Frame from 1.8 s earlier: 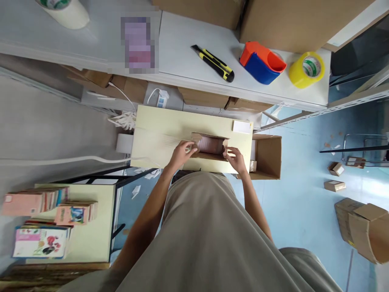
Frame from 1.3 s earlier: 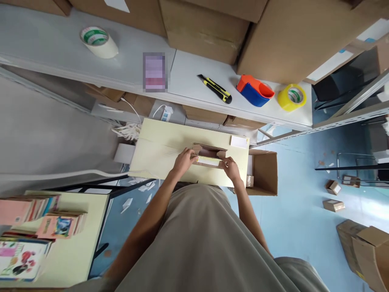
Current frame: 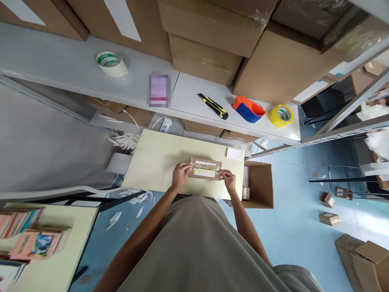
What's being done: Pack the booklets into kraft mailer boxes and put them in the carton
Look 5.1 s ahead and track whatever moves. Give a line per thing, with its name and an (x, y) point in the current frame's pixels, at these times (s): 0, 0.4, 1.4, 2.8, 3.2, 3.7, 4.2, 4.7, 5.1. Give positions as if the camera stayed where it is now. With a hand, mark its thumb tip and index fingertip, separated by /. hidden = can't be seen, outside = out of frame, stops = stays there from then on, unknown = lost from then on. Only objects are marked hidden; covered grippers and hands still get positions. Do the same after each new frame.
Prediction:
small kraft mailer box: (205, 169) (205, 169) (202, 175) (164, 177) (184, 169) (196, 166) (198, 165) (192, 169) (192, 168)
orange and blue tape dispenser: (248, 109) (248, 109) (246, 112) (184, 177) (189, 176) (198, 172) (193, 166) (190, 166) (190, 164)
left hand: (190, 168)/(193, 168) (192, 165)/(190, 166) (220, 150)/(226, 144) (162, 170)/(169, 170) (178, 163)/(181, 169) (187, 165)/(189, 167) (192, 165)/(192, 164) (201, 170)/(194, 158) (203, 175)/(195, 159)
right hand: (220, 171)/(219, 172) (219, 169)/(219, 172) (249, 121)/(251, 120) (184, 185)/(186, 176) (182, 180)/(198, 182) (188, 172)/(207, 177) (183, 167)/(201, 171) (180, 168)/(196, 169) (178, 165)/(196, 167)

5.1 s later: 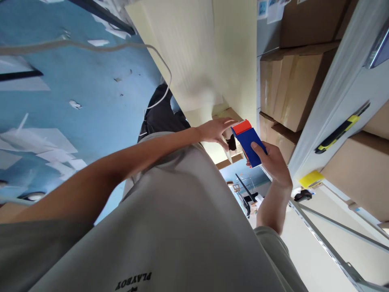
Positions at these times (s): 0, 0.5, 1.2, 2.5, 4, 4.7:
small kraft mailer box: (227, 126) (229, 131) (227, 137) (228, 138) (232, 147) (227, 139)
orange and blue tape dispenser: (249, 143) (246, 145) (235, 150) (234, 160) (314, 159) (314, 159)
left hand: (231, 148)/(239, 121) (231, 129)/(239, 122) (228, 134)/(232, 123) (228, 127)/(224, 126) (232, 133)/(228, 118) (223, 128)/(222, 125)
right hand: (250, 140)/(248, 151) (247, 144)/(248, 155) (235, 151)/(235, 157) (230, 161)/(229, 161) (250, 161)/(253, 155) (234, 155)/(230, 146)

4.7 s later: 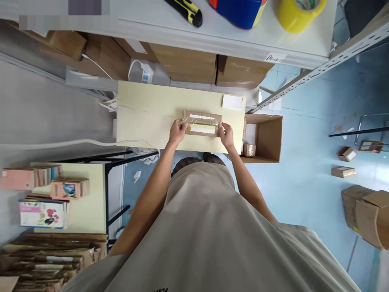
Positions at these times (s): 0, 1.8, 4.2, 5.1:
small kraft mailer box: (202, 124) (220, 121) (217, 120) (217, 120)
white shipping label: (232, 102) (232, 102) (214, 97) (200, 91)
left hand: (187, 124)/(185, 124) (201, 140)/(202, 135) (215, 85)/(209, 93) (197, 84)/(194, 91)
right hand: (220, 124)/(218, 123) (231, 138)/(230, 135) (222, 93)/(222, 98) (222, 94)/(222, 101)

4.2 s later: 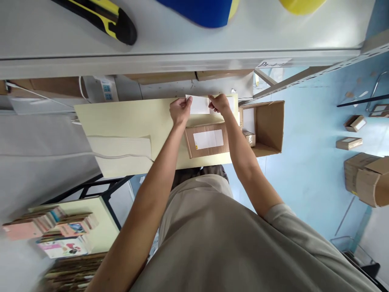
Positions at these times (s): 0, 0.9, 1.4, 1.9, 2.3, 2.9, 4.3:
white shipping label: (199, 105) (180, 104) (193, 124) (233, 145) (252, 157) (258, 161) (261, 159)
left hand: (196, 93)/(192, 102) (173, 98)/(171, 106) (186, 144)/(184, 136) (221, 170)/(217, 163) (240, 185)/(233, 174) (246, 189)/(238, 178) (252, 188)/(239, 172)
right hand: (208, 95)/(209, 103) (209, 96)/(210, 106) (196, 102)/(202, 117) (242, 151)/(239, 147) (265, 167)/(256, 157) (270, 171)/(261, 160) (277, 171)/(266, 160)

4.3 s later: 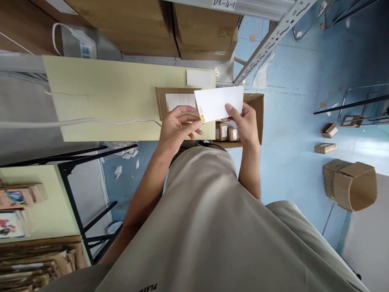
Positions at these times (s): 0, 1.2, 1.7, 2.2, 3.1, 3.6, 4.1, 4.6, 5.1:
white shipping label: (219, 103) (168, 115) (123, 96) (139, 95) (182, 110) (183, 113) (178, 112) (180, 103) (181, 103)
left hand: (203, 123)/(195, 113) (161, 120)/(151, 114) unknown
right hand: (227, 103)/(225, 107) (164, 111)/(173, 117) (111, 90)/(129, 102) (134, 88)/(150, 100) (188, 117)/(190, 121) (198, 111)/(200, 117) (191, 109)/(196, 116) (192, 100)/(195, 107) (193, 101)/(197, 106)

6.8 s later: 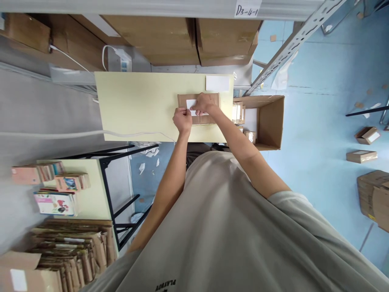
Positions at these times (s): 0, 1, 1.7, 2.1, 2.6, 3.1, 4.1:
small kraft mailer box: (199, 109) (198, 110) (260, 117) (259, 119) (259, 119) hidden hidden
white shipping label: (196, 107) (199, 108) (276, 111) (272, 118) hidden hidden hidden
left hand: (187, 109)/(187, 110) (189, 116)/(178, 113) (264, 117)/(265, 105) (253, 111)/(249, 114) (212, 115)/(212, 118) (123, 149)/(144, 146) outside/(16, 220)
right hand: (185, 109)/(195, 112) (206, 114)/(218, 105) (277, 134)/(270, 134) (261, 130)/(258, 132) (221, 115)/(219, 115) (132, 155)/(139, 146) outside/(19, 219)

